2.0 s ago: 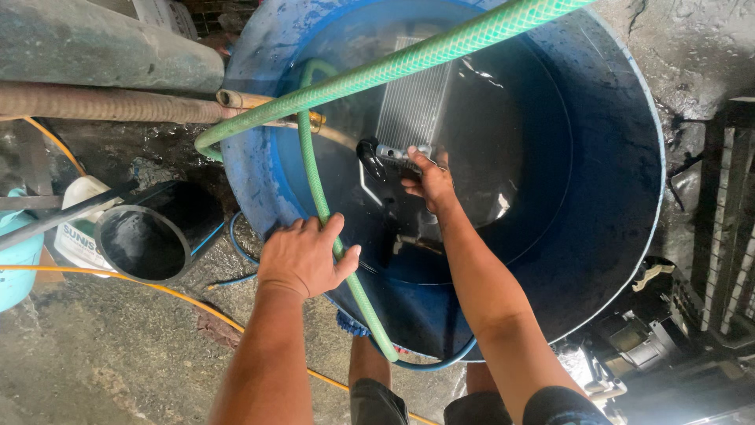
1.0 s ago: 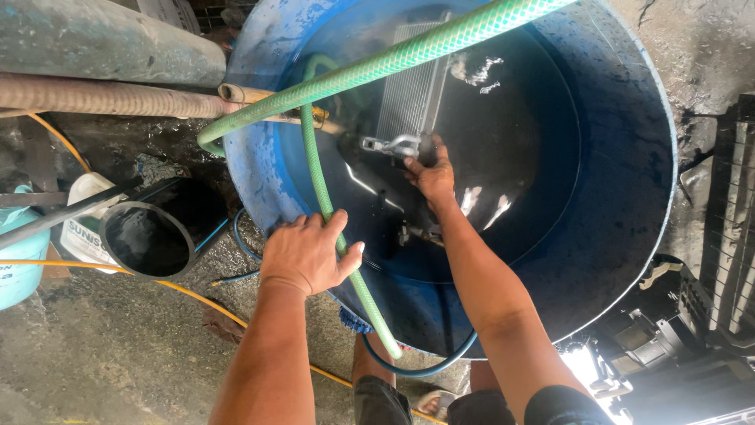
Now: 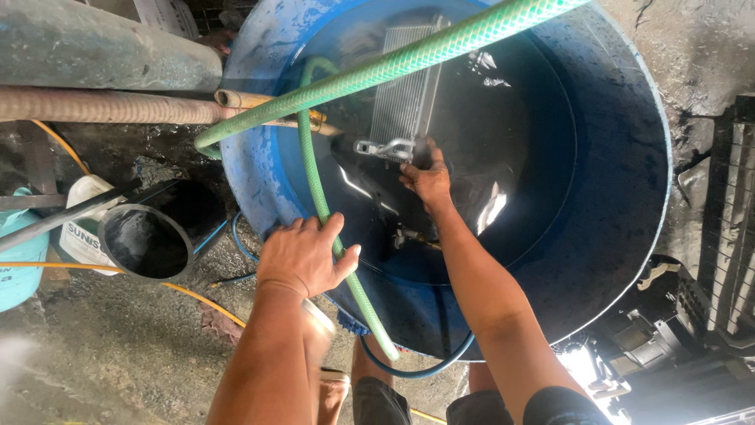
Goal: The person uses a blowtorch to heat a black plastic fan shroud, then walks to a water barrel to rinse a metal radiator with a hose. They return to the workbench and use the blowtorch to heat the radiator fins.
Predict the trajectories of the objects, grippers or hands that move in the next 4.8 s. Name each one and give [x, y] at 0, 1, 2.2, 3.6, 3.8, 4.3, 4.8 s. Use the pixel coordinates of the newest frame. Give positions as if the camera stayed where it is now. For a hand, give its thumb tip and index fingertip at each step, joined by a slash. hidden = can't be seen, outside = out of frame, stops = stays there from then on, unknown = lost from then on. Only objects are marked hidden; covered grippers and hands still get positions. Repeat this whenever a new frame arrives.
finned metal radiator core with black pipes: [402, 104] [403, 106] [399, 156] [472, 138] [566, 206] outside [606, 390]
left hand: [354, 250]/[336, 215] [352, 251]/[333, 216] [356, 243]/[334, 219] [358, 231]/[344, 219] [354, 233]/[340, 217] [337, 299]/[330, 255] [368, 391]/[382, 373]
right hand: [403, 168]/[427, 140] [409, 169]/[430, 144] [751, 177]/[733, 143] [473, 219]/[474, 193] [557, 354]/[547, 305] outside [545, 417]/[561, 406]

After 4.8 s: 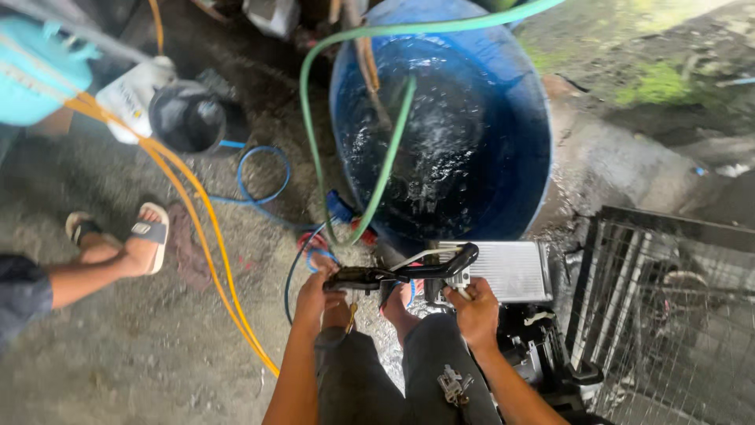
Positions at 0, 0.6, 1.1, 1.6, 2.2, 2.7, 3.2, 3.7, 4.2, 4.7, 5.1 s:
finned metal radiator core with black pipes: [490, 273] [481, 283] [472, 267] [469, 272] [470, 275] [479, 273] [487, 271] [489, 273] [490, 273] [490, 270] [486, 280]
red and blue manifold gauge set: [350, 220] [355, 218] [358, 250] [346, 249] [358, 232] [358, 232] [369, 241] [350, 223] stops
dark blue hose with brass fitting: [289, 295] [289, 295] [289, 295] [289, 295] [289, 295] [289, 295] [289, 295] [289, 295] [289, 295] [289, 295] [341, 319]
left hand: [320, 272]/[331, 272] [365, 229]/[349, 211] [350, 260]/[343, 268] [343, 252]/[337, 273] [346, 262]/[345, 264] [386, 276]/[381, 280] [373, 239]/[382, 235] [355, 245]/[362, 245] [358, 237]/[365, 233] [365, 265]/[362, 263] [340, 322]/[347, 326]
right hand: [448, 290]/[459, 289] [465, 316]/[479, 303] [439, 304]/[455, 300] [438, 308]/[453, 298] [435, 308]/[448, 291] [445, 319]/[459, 308] [450, 320]/[465, 309] [455, 326]/[465, 311] [456, 323]/[465, 310] [453, 316]/[465, 300] [448, 315]/[460, 297]

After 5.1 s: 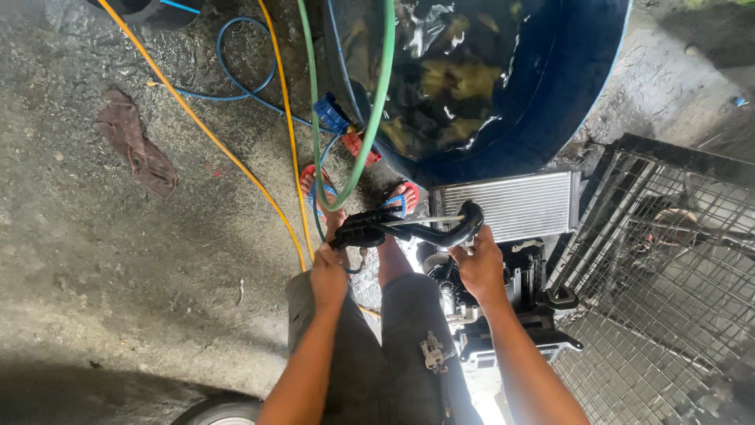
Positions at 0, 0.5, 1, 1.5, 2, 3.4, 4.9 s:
finned metal radiator core with black pipes: [498, 210] [495, 223] [494, 227] [495, 229] [491, 227] [492, 219] [363, 107]
dark blue hose with brass fitting: [323, 236] [322, 248] [357, 257] [354, 246] [353, 231] [345, 232] [138, 198]
left hand: [324, 245]/[332, 248] [342, 222]/[350, 229] [339, 221]/[351, 231] [345, 217]/[355, 218] [347, 211]/[349, 216] [339, 212]/[353, 226] [120, 175]/[171, 199]
right hand: [449, 245]/[464, 227] [447, 233]/[461, 226] [446, 234]/[461, 215] [445, 232]/[460, 221] [444, 231]/[458, 215] [438, 231]/[456, 216] [325, 108]/outside

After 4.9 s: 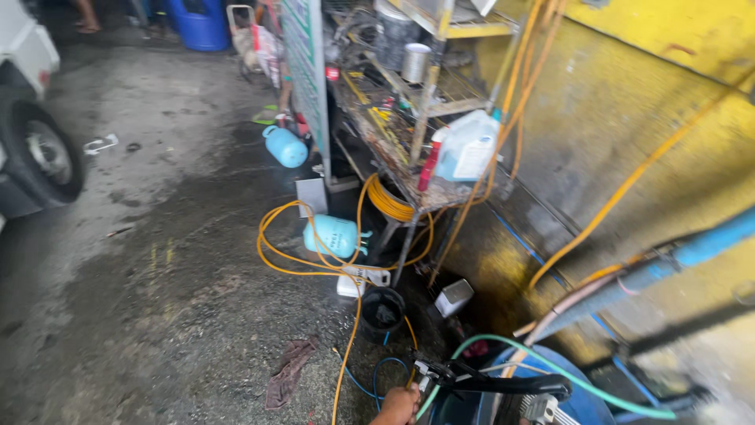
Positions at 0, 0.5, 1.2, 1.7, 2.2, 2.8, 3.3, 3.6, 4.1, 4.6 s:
finned metal radiator core with black pipes: [531, 407] [523, 380] [514, 348] [540, 374] [546, 380] [568, 385] [565, 387] [555, 387] [466, 328] [309, 295]
dark blue hose with brass fitting: [409, 384] [416, 362] [363, 384] outside outside outside outside outside outside hidden
left hand: [422, 373]/[424, 393] [423, 339]/[433, 360] [410, 342]/[420, 361] [387, 344]/[391, 359] [382, 352]/[383, 364] [393, 357]/[401, 372] [393, 358]/[403, 373] [403, 340]/[400, 353] [333, 316]/[333, 315] [189, 335]/[180, 313]

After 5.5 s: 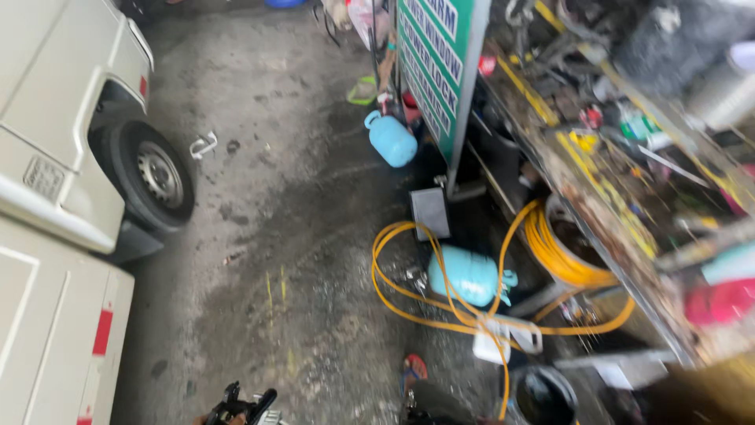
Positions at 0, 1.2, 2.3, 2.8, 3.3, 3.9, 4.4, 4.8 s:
finned metal radiator core with black pipes: [254, 413] [306, 55] outside outside outside outside outside outside
left hand: [245, 398]/[226, 391] [223, 67]/[219, 55] outside outside outside outside outside outside
right hand: [442, 297]/[448, 300] [337, 51]/[343, 53] outside outside outside outside outside outside

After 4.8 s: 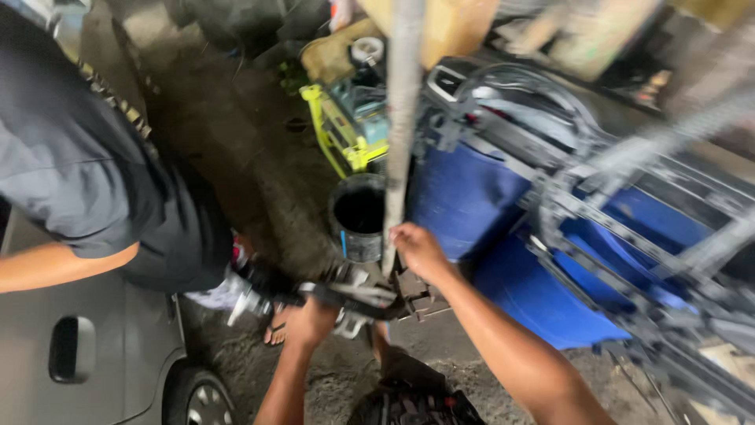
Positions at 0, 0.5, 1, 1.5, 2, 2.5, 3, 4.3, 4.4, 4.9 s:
finned metal radiator core with black pipes: [348, 301] [328, 183] [300, 128] [259, 85] [240, 42] [235, 28] outside outside outside outside
air blow gun with orange trigger: hidden [386, 75] [386, 75] [386, 75] [382, 71] [373, 46] [290, 2] outside outside outside
left hand: [335, 304]/[322, 295] [322, 182]/[317, 178] [296, 126]/[294, 125] [254, 81]/[246, 81] [233, 33]/[226, 37] [227, 26]/[226, 25] outside outside outside outside
right hand: [393, 237]/[392, 235] [359, 163]/[360, 148] [357, 140]/[366, 132] [341, 91]/[346, 93] [382, 46]/[380, 48] [378, 19]/[375, 19] outside outside outside outside

